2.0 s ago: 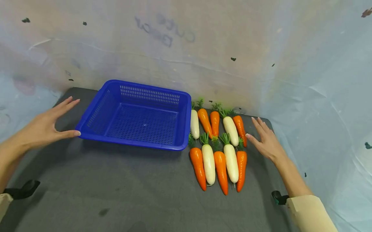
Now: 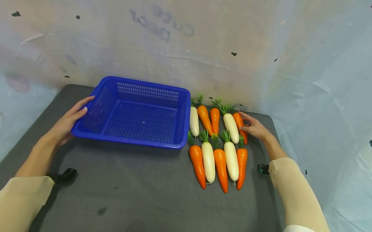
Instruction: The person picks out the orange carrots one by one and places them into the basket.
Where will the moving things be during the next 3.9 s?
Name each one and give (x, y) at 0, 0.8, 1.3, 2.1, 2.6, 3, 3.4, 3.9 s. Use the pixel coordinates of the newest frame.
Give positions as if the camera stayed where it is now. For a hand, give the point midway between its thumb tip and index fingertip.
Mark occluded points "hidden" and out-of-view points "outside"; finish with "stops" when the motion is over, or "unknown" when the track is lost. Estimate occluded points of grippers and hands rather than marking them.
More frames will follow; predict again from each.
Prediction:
orange toy carrot: (240, 126) (241, 127) (246, 127) (241, 120) (228, 119) (216, 115) (199, 107) (179, 110)
right hand: (237, 120) (238, 119) (244, 119) (240, 111) (226, 109) (213, 104) (195, 96) (174, 99)

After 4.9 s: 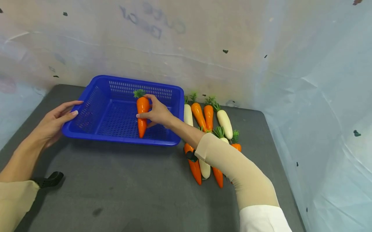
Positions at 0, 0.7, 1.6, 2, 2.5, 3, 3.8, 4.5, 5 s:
orange toy carrot: (142, 116) (129, 113) (124, 117) (118, 119) stops
right hand: (137, 105) (125, 104) (122, 108) (122, 107) (122, 102) (144, 100) (187, 103) (221, 121) (236, 137)

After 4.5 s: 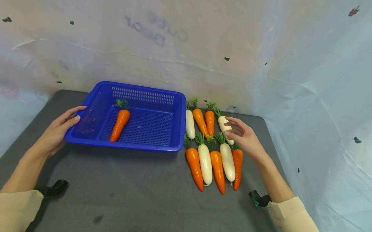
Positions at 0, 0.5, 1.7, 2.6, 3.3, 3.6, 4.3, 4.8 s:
orange toy carrot: (238, 168) (238, 168) (239, 166) (242, 157) (231, 143) (221, 136) (196, 122) (178, 120)
right hand: (224, 126) (238, 142) (235, 155) (241, 144) (228, 130) (218, 123) (191, 109) (172, 107)

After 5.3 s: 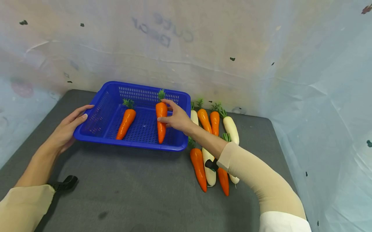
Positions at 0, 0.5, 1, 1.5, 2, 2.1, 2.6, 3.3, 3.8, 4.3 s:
orange toy carrot: (162, 121) (151, 122) (140, 123) (134, 124) stops
right hand: (156, 109) (145, 112) (136, 114) (132, 115) (131, 114) (131, 112) (129, 105) (151, 92) (175, 92) (194, 99)

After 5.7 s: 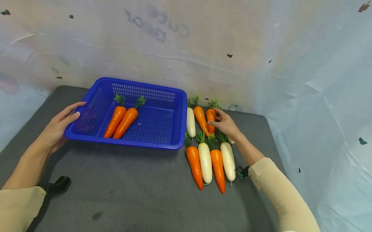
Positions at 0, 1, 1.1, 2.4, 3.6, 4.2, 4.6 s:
orange toy carrot: (212, 121) (211, 120) (211, 120) (211, 108) (172, 113) (155, 117) (147, 122)
right hand: (208, 115) (207, 115) (206, 115) (208, 99) (166, 102) (149, 106) (141, 113)

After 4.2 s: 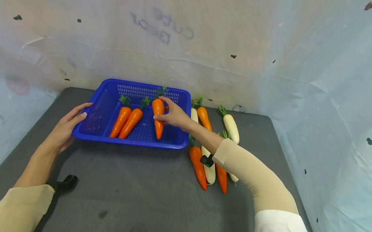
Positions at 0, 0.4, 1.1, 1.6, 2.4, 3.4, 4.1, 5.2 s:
orange toy carrot: (159, 117) (151, 122) (144, 124) (141, 124) stops
right hand: (153, 107) (146, 114) (139, 116) (138, 116) (146, 96) (192, 95) (208, 107) (199, 114)

